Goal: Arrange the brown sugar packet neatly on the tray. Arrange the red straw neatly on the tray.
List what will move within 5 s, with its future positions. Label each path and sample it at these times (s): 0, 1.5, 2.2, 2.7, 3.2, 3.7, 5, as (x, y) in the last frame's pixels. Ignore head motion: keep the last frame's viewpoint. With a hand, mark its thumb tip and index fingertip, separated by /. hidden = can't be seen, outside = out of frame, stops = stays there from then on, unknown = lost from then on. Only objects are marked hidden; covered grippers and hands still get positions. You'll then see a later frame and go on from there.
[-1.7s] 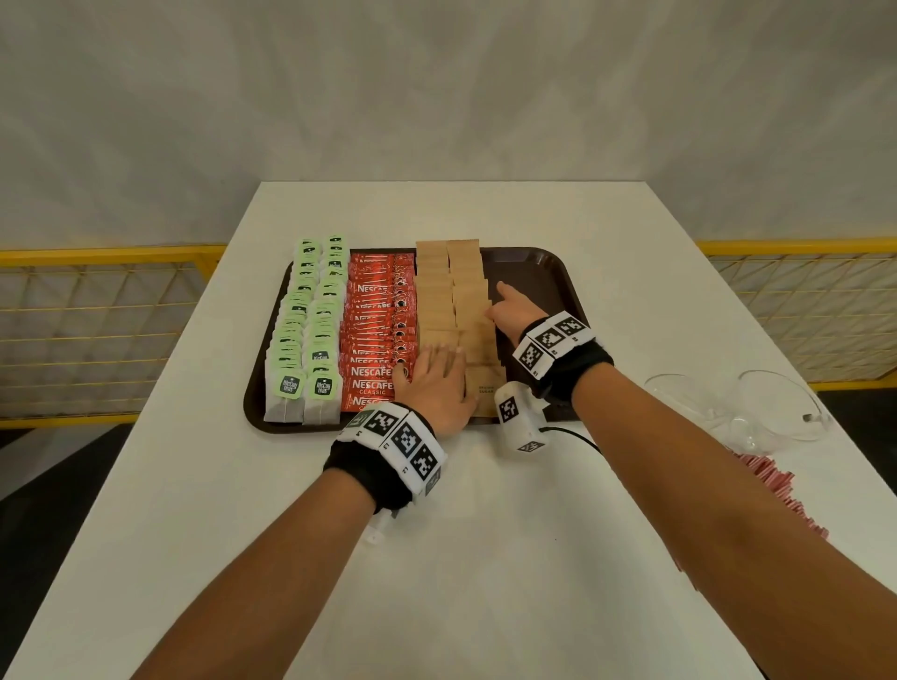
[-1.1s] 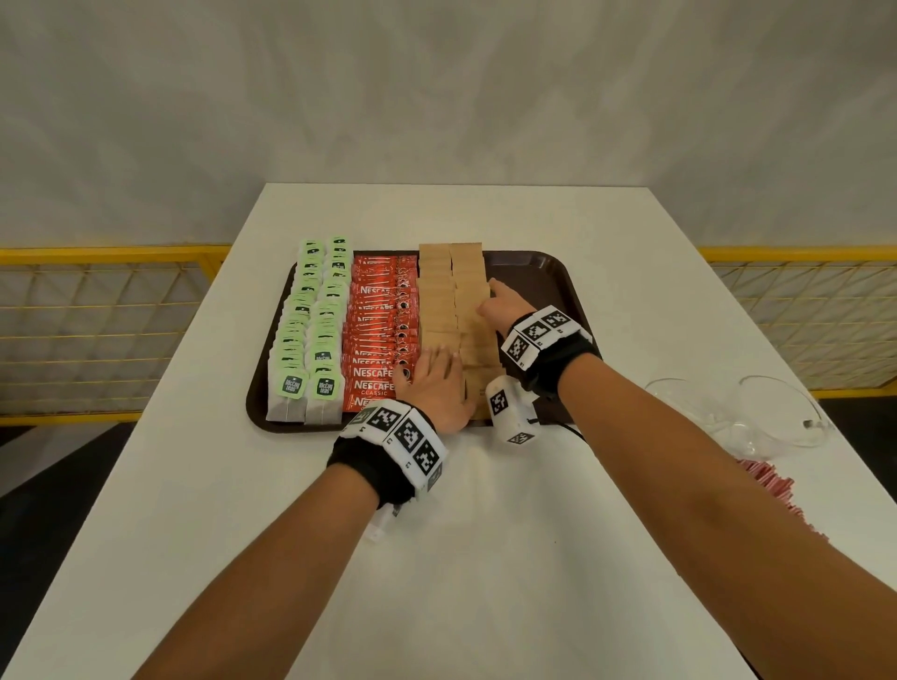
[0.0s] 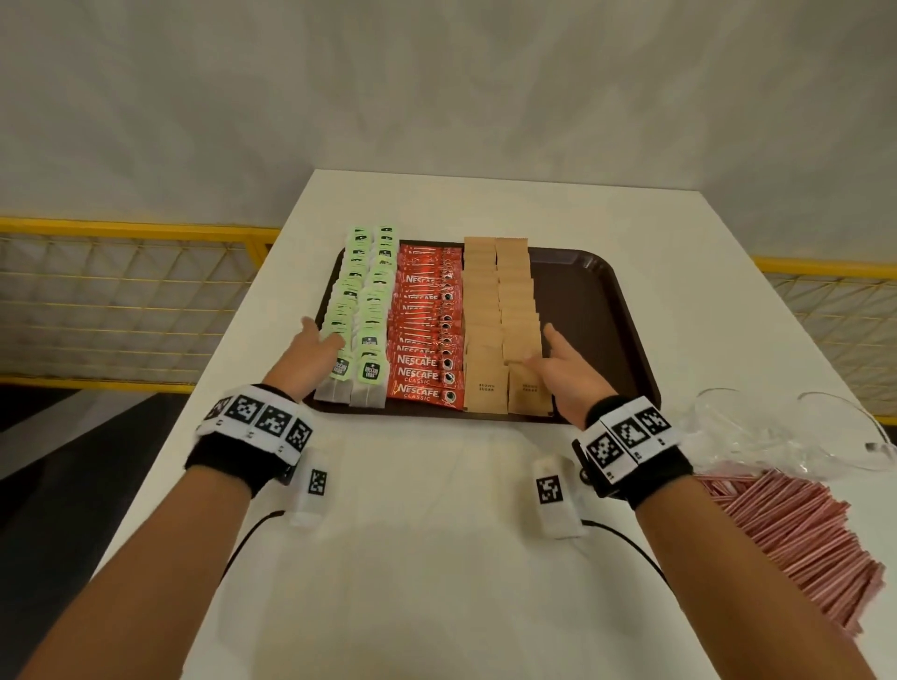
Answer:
left hand: (337, 339)/(303, 319) (346, 305)/(310, 281) (343, 283)/(333, 278) (347, 268)/(333, 263) (352, 256)/(332, 249) (654, 404)/(663, 381) (792, 530)/(780, 485)
right hand: (518, 358)/(542, 327) (394, 295)/(409, 275) (388, 277)/(386, 272) (531, 232)/(542, 258) (534, 236)/(550, 237) (680, 429)/(657, 397) (849, 511)/(809, 516)

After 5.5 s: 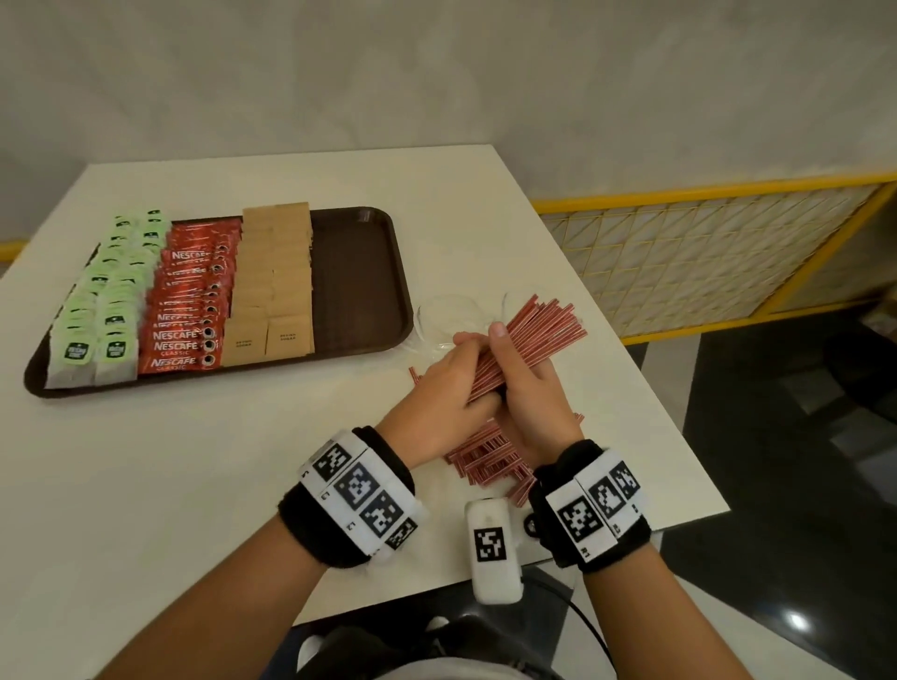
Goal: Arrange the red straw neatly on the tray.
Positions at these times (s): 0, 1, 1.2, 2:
thick bunch of red straws: (521, 346) (212, 291) (134, 301) (105, 290)
left hand: (497, 385)/(503, 340) (193, 327)/(226, 312) (136, 330)/(163, 315) (124, 313)/(150, 304)
right hand: (489, 328)/(457, 339) (148, 284)/(148, 257) (65, 277)/(98, 180) (17, 222)/outside

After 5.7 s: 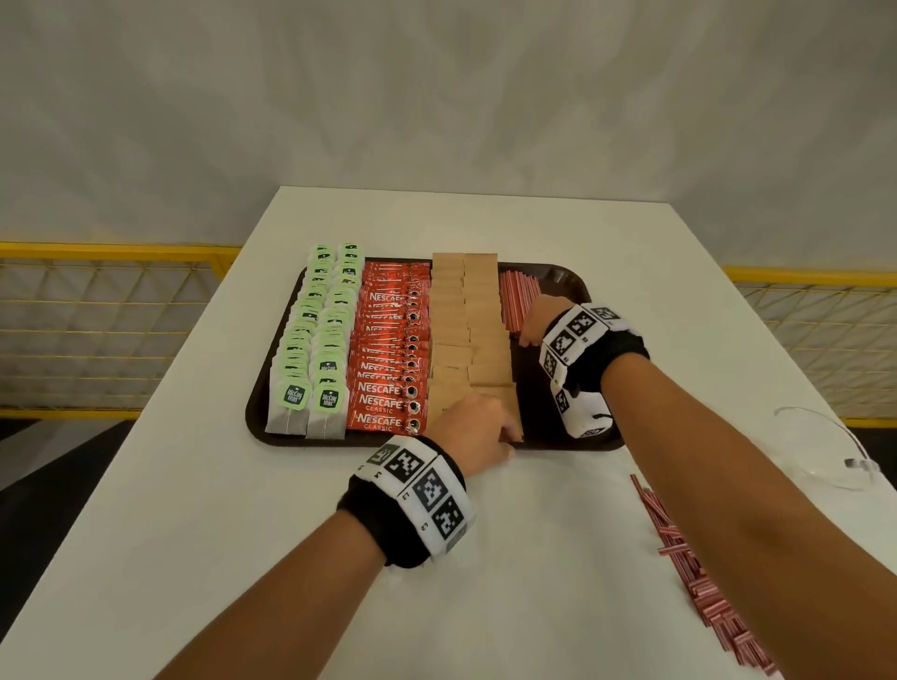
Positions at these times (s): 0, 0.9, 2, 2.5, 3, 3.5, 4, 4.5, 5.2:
medium bunch of red straws: hidden hidden (738, 573) (716, 569) (702, 551) (686, 532) (653, 490) (565, 381) (426, 362)
left hand: (513, 439)/(522, 427) (605, 479)/(603, 454) (714, 583)/(702, 530) (744, 591)/(696, 535) (711, 591)/(698, 525) (693, 559)/(685, 520) (671, 385)/(705, 421) (444, 360)/(489, 375) (401, 377)/(440, 370)
right hand: (524, 329)/(533, 327) (627, 422)/(612, 418) (783, 621)/(732, 505) (739, 606)/(697, 514) (717, 574)/(689, 496) (714, 545)/(697, 512) (649, 521)/(642, 508) (536, 353)/(537, 358) (407, 292)/(400, 265)

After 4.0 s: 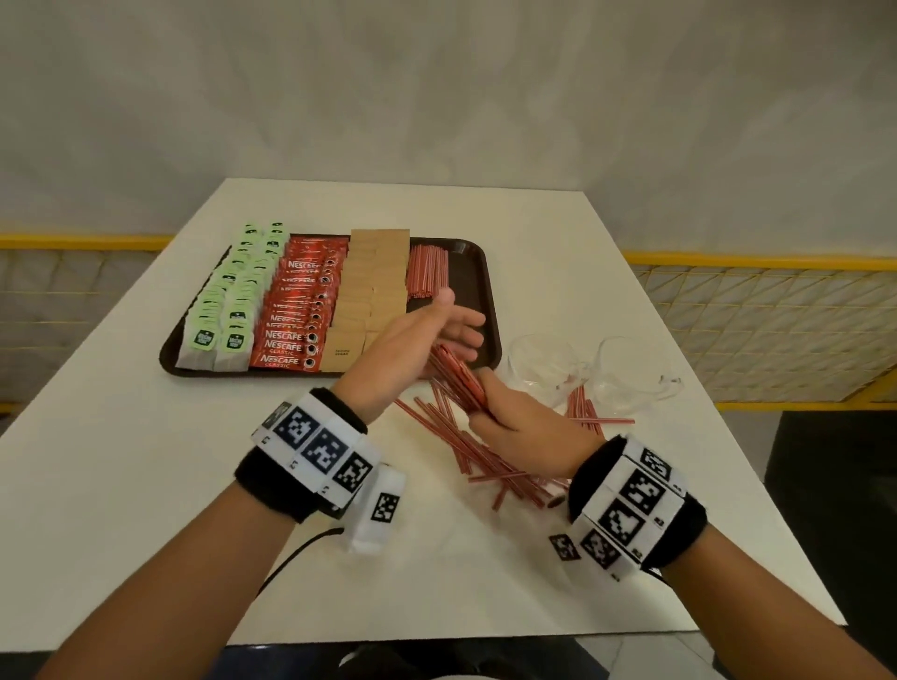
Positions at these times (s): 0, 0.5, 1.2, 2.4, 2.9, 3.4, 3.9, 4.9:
medium bunch of red straws: (464, 383) (393, 291) (322, 296) (437, 281) (469, 253) (458, 274) stops
left hand: (451, 285)/(490, 319) (300, 284)/(353, 306) (276, 306)/(307, 298) (330, 300)/(345, 303) (430, 382)/(435, 366) (433, 365)/(434, 364) (432, 365)/(437, 366) (428, 371)/(437, 370)
right hand: (463, 408)/(458, 399) (348, 262)/(331, 256) (253, 220)/(242, 196) (395, 260)/(391, 268) (446, 267)/(462, 262) (439, 266)/(445, 245) (444, 265)/(451, 272) (447, 299)/(457, 302)

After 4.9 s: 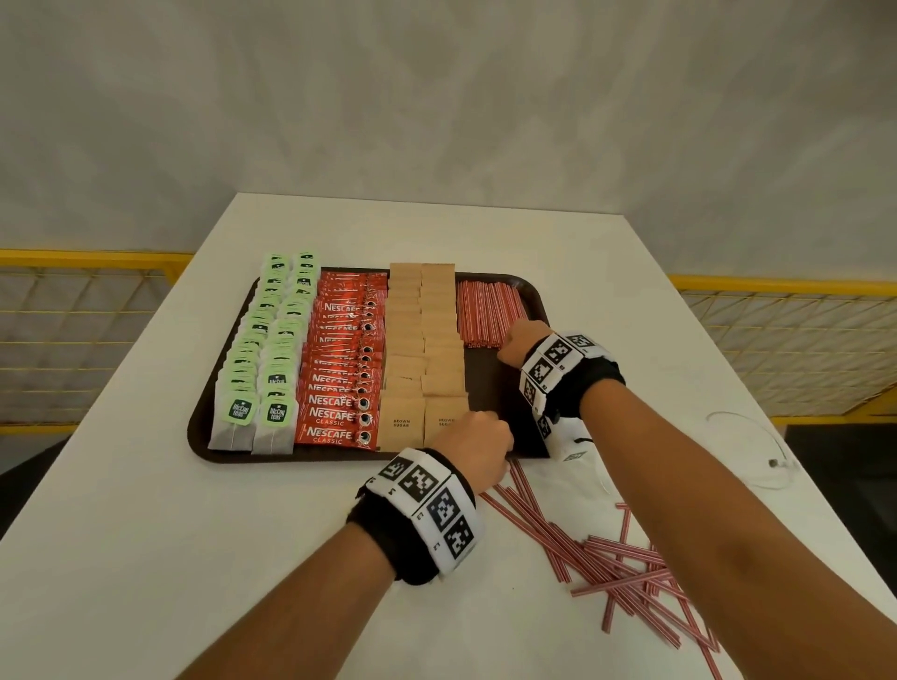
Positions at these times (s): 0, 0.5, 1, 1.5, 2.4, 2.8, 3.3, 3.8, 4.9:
thin bunch of red straws: (583, 558) (583, 558) (583, 558) (587, 561) (541, 558) (522, 539) (525, 510) (573, 506) (534, 373)
left hand: (503, 449)/(507, 441) (508, 453)/(509, 440) (518, 497)/(551, 463) (505, 535)/(551, 496) (516, 566)/(528, 520) (503, 551)/(534, 529) (496, 523)/(508, 506) (506, 530)/(501, 517) (439, 397)/(494, 425)
right hand: (506, 351)/(513, 352) (487, 344)/(493, 351) (532, 408)/(520, 401) (611, 634)/(614, 537) (557, 649)/(558, 546) (556, 553)/(534, 530) (559, 538)/(535, 521) (567, 559)/(559, 516) (546, 288)/(547, 365)

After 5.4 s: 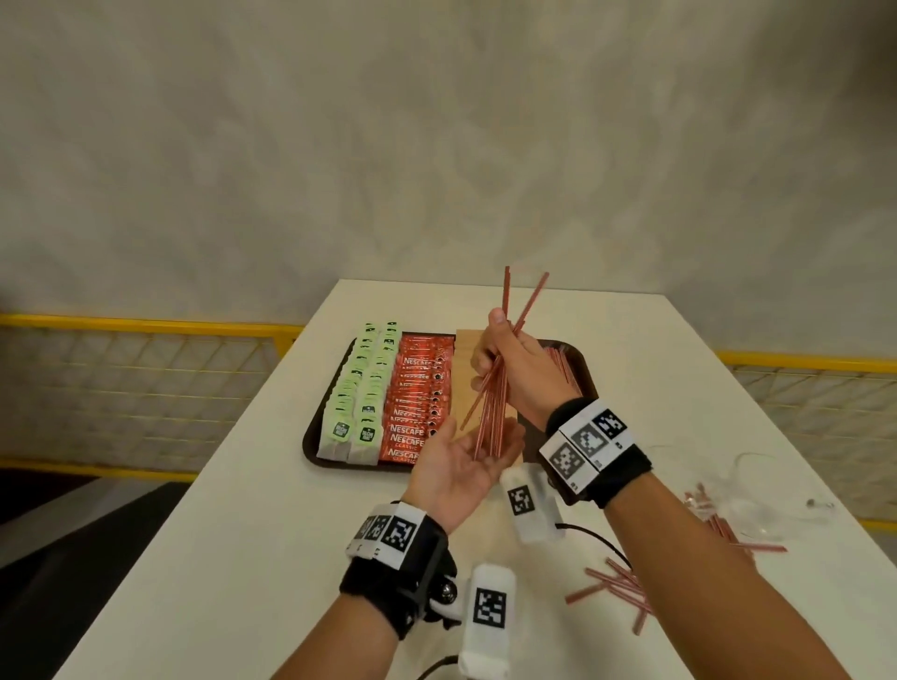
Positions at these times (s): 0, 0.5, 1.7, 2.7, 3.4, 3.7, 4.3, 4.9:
thin bunch of red straws: (498, 379) (469, 369) (568, 355) (569, 374) stops
loose bunch of red straws: (715, 540) (715, 540) (715, 540) (715, 540) (723, 582) (753, 586) (774, 605) (770, 609)
left hand: (462, 408)/(508, 419) (445, 394)/(474, 400) (522, 425)/(525, 425) (581, 486)/(580, 460) (631, 606)/(620, 571) (707, 664)/(628, 584) (683, 649)/(611, 537) (716, 674)/(637, 590)
right hand: (487, 307)/(480, 365) (435, 326)/(433, 330) (550, 348)/(553, 348) (546, 338)/(552, 332) outside/(742, 646) (748, 588)/(739, 548) (755, 610)/(763, 580) (738, 618)/(731, 597)

